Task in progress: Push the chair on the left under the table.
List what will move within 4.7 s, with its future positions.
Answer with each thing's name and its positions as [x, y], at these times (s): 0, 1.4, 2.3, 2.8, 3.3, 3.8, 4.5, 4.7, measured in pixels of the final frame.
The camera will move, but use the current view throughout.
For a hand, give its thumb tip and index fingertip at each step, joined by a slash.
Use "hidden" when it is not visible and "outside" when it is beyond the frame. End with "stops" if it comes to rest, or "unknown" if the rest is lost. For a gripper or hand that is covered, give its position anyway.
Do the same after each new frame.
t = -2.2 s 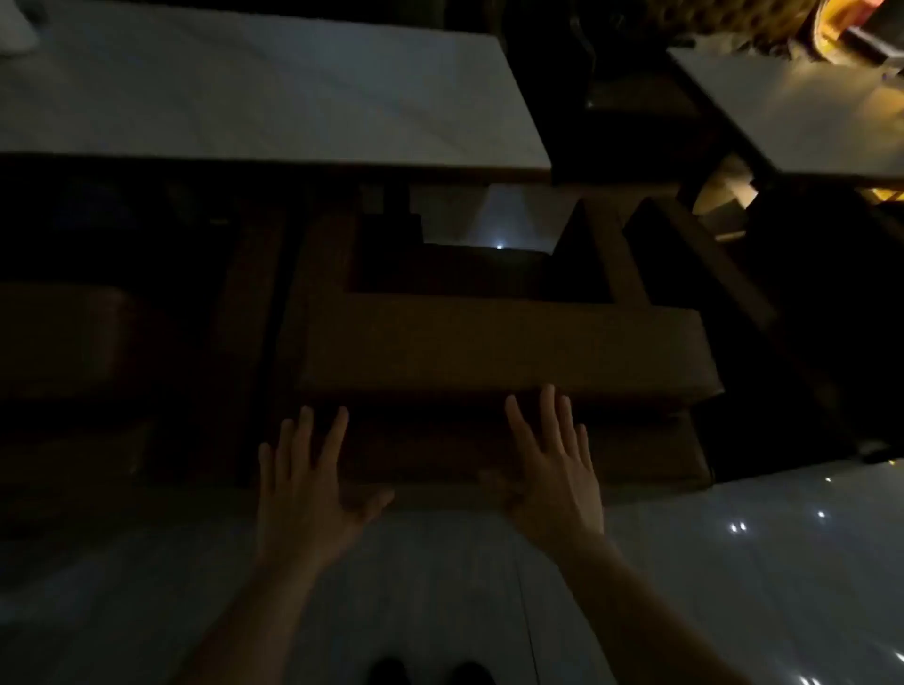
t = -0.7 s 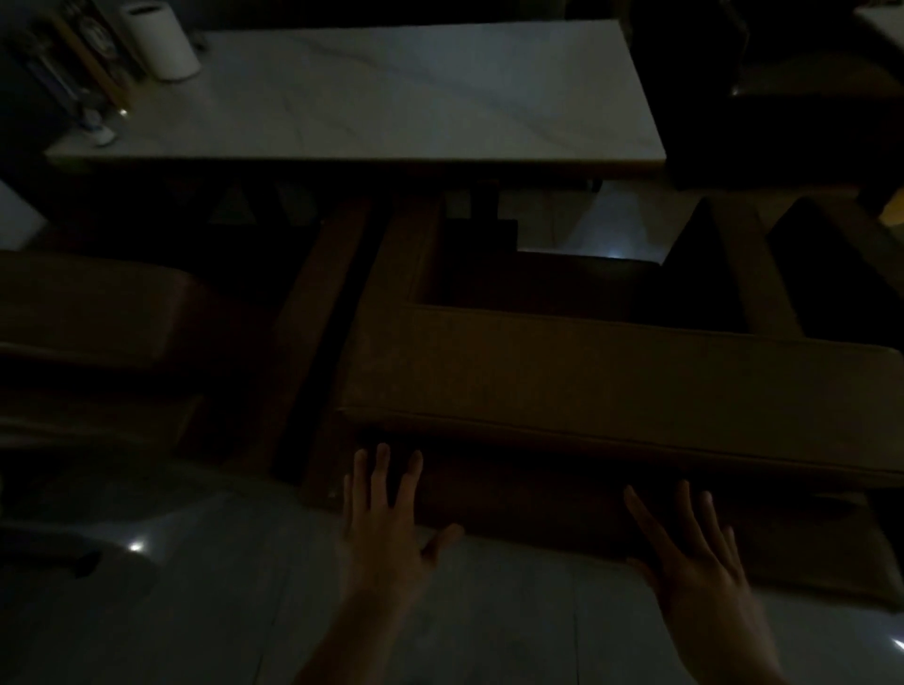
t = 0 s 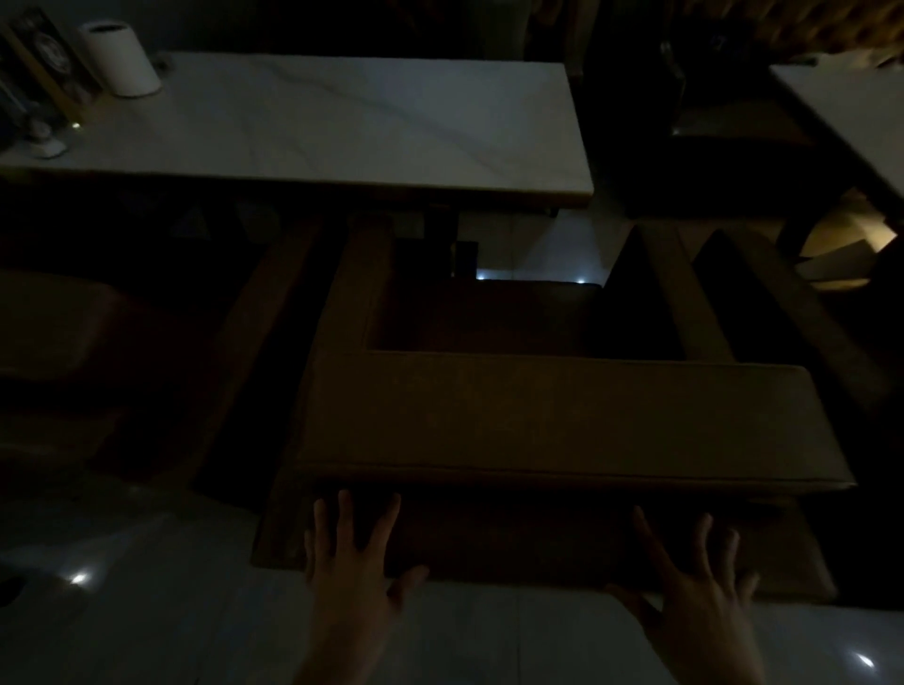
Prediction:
brown leather armchair: [551, 410] [557, 348] [758, 356] stops
left hand: [430, 562]/[397, 505] [447, 481]/[423, 428] [462, 503]/[434, 432] outside/[820, 476] outside outside outside outside
right hand: [604, 577]/[644, 501] [619, 483]/[644, 428] [641, 535]/[670, 458] outside unknown

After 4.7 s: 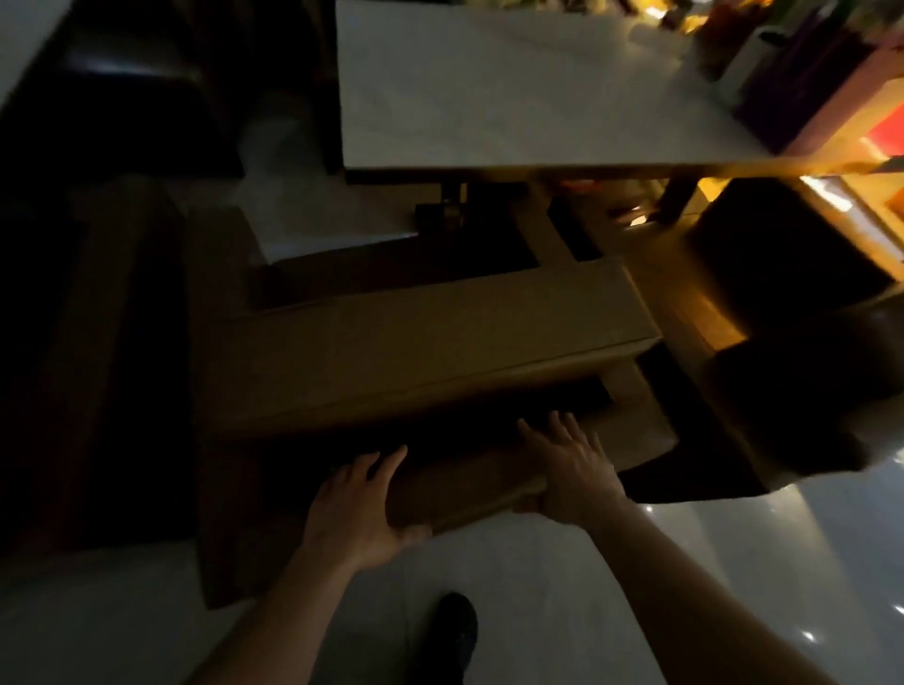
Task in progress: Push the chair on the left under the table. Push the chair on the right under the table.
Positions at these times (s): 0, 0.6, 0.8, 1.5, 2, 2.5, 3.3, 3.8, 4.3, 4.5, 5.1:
brown leather armchair: [424, 353] [439, 343] [446, 358] [451, 395] [442, 364] [441, 353] [440, 321] [436, 323] [430, 332] stops
left hand: [432, 528]/[403, 441] [436, 535]/[398, 461] [436, 578]/[393, 495] [423, 634]/[388, 537] [420, 572]/[385, 490] [424, 549]/[390, 471] [414, 491]/[381, 425] [407, 498]/[372, 430] [403, 602]/[352, 500] outside/[365, 541] outside/[608, 581]
right hand: [517, 501]/[521, 413] [507, 515]/[511, 429] [501, 557]/[510, 463] [496, 619]/[513, 512] [489, 563]/[504, 466] [494, 541]/[505, 448] [476, 481]/[491, 399] [488, 478]/[496, 409] [536, 565]/[547, 511] [595, 615]/[591, 538] outside

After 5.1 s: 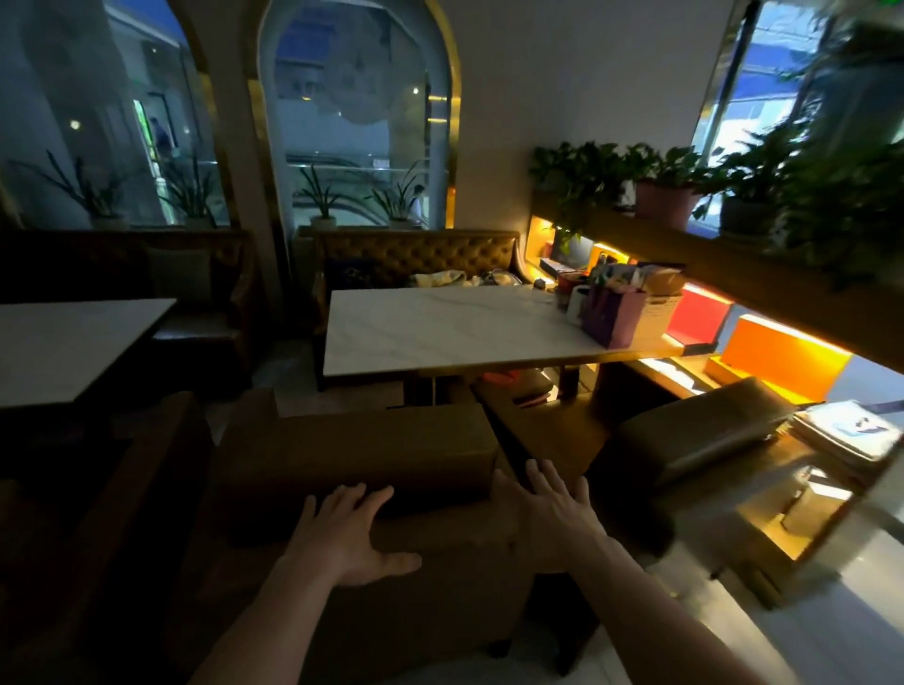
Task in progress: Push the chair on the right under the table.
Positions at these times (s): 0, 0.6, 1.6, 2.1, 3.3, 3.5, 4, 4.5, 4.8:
brown leather armchair: [671, 452] [671, 452] [671, 452] [671, 452] [692, 480] [703, 499] [691, 487] [651, 447] [641, 438]
left hand: [419, 559]/[390, 485] [719, 542]/[655, 450] [803, 481]/[751, 446] [756, 499]/[717, 468] [783, 546]/[734, 520] [798, 572]/[750, 545] [774, 558]/[734, 530] [722, 505]/[689, 483] [709, 493]/[677, 472]
right hand: [483, 544]/[499, 464] [768, 540]/[775, 462] [823, 470]/[816, 441] [775, 481]/[760, 446] [813, 538]/[795, 505] [835, 563]/[813, 526] [814, 541]/[794, 510] [760, 496]/[748, 465] [745, 484]/[736, 455]

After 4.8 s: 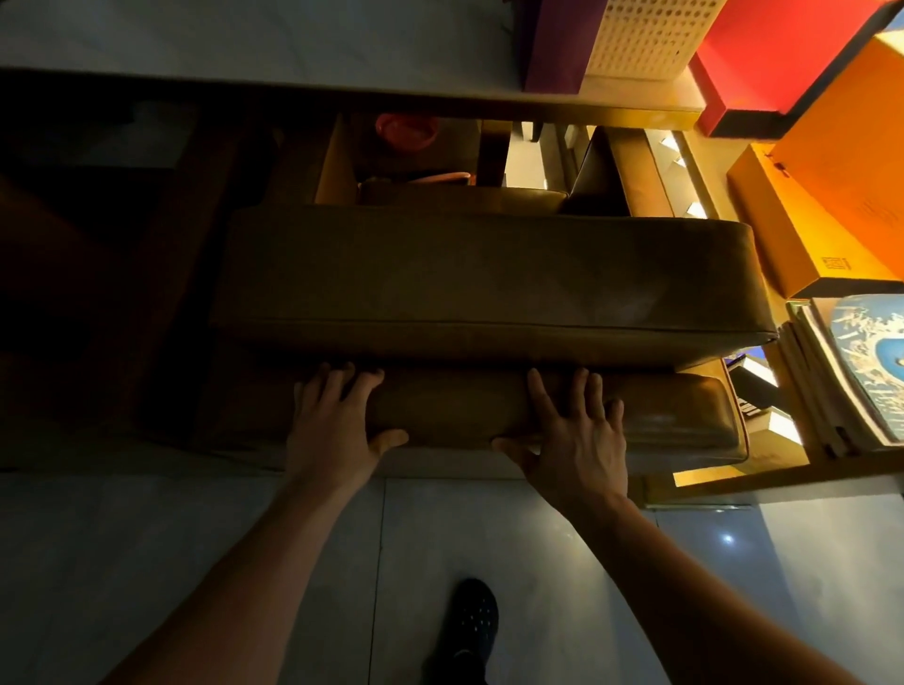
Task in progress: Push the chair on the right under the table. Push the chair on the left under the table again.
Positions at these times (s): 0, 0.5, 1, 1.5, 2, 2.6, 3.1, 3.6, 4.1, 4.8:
brown leather armchair: [85, 282] [85, 282] [85, 282] [85, 282] [85, 282] [85, 282] [85, 282] [85, 282] [85, 282] outside
brown leather armchair: [494, 275] [495, 285] [501, 287] [499, 286] [501, 314] [523, 316] stops
left hand: [410, 428]/[379, 372] [413, 454]/[379, 396] [414, 447]/[383, 391] [414, 444]/[384, 387] [408, 471]/[378, 385] [214, 485]/[222, 373] outside outside outside outside
right hand: [496, 434]/[540, 366] [502, 457]/[543, 386] [501, 450]/[543, 381] [502, 450]/[542, 381] [505, 459]/[547, 377] [395, 463]/[423, 424] outside outside outside outside

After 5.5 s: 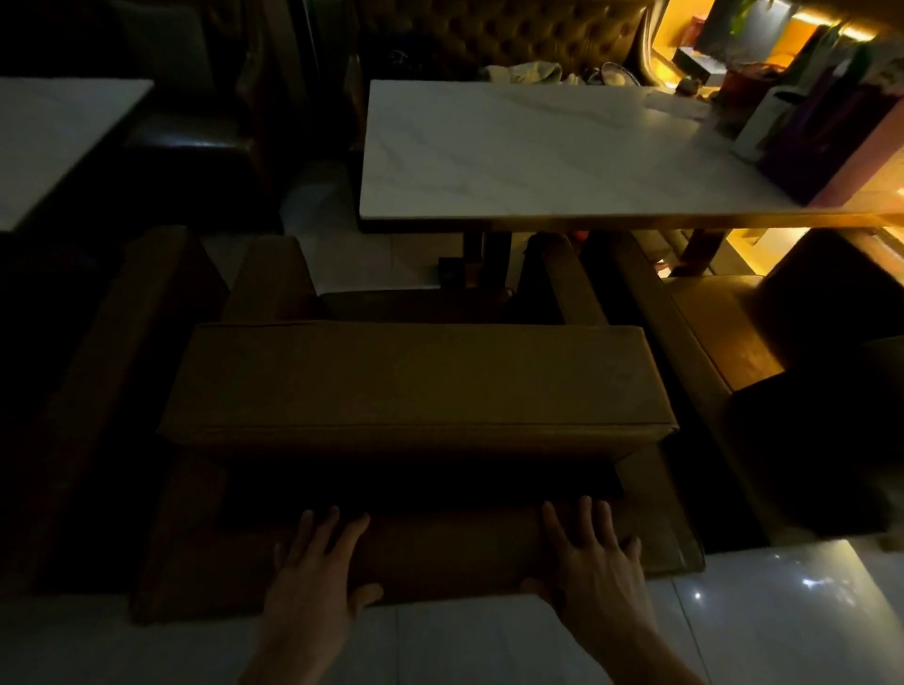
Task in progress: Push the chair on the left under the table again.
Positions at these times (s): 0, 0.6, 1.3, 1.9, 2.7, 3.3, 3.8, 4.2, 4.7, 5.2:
brown leather armchair: [71, 410] [71, 410] [71, 410] [71, 410] [71, 410] [71, 410] [71, 410] outside outside outside
brown leather armchair: [417, 388] [419, 370] [419, 369] [63, 380] stops
left hand: [385, 578]/[366, 502] [383, 573]/[362, 504] [385, 570]/[363, 500] [339, 682]/[300, 582] outside outside outside outside outside outside
right hand: [519, 578]/[548, 495] [521, 569]/[548, 491] [523, 565]/[548, 487] [526, 649]/[541, 538] outside outside outside outside outside outside

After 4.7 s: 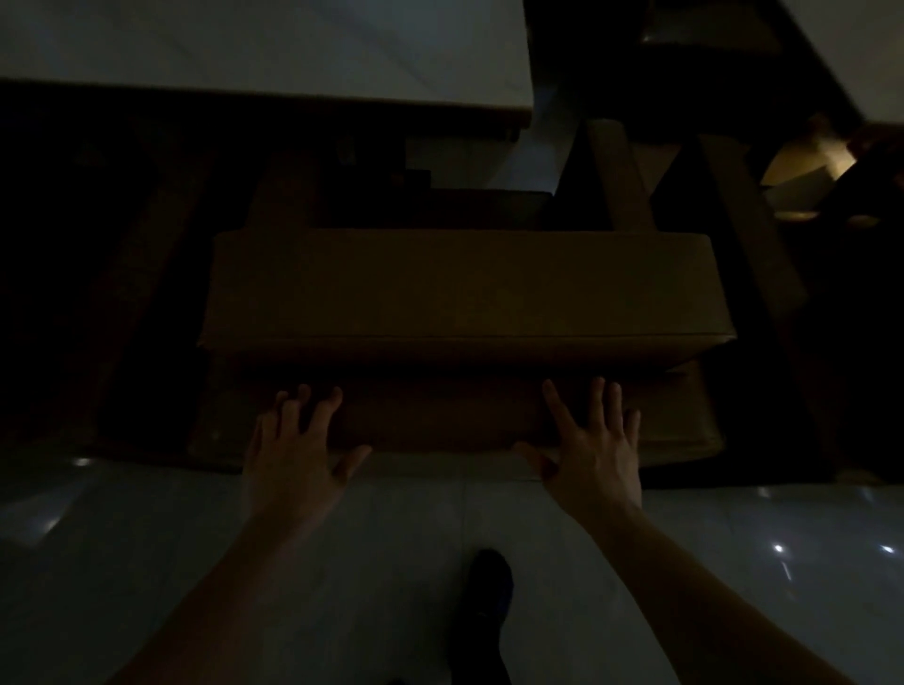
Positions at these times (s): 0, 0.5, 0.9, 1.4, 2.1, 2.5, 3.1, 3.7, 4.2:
brown leather armchair: [466, 290] [473, 349] [475, 362] [466, 318] [454, 312] [454, 316] [447, 313] [437, 316] [420, 326]
left hand: [365, 442]/[335, 390] [324, 515]/[300, 464] [315, 517]/[300, 470] [311, 445]/[293, 390] [310, 444]/[287, 390] [310, 448]/[290, 396] [311, 446]/[290, 393] [313, 466]/[284, 396] [308, 537]/[284, 443]
right hand: [519, 438]/[555, 382] [497, 519]/[534, 445] [478, 518]/[524, 440] [473, 460]/[509, 398] [473, 460]/[508, 396] [471, 464]/[509, 407] [469, 459]/[507, 397] [477, 474]/[513, 398] [473, 552]/[488, 495]

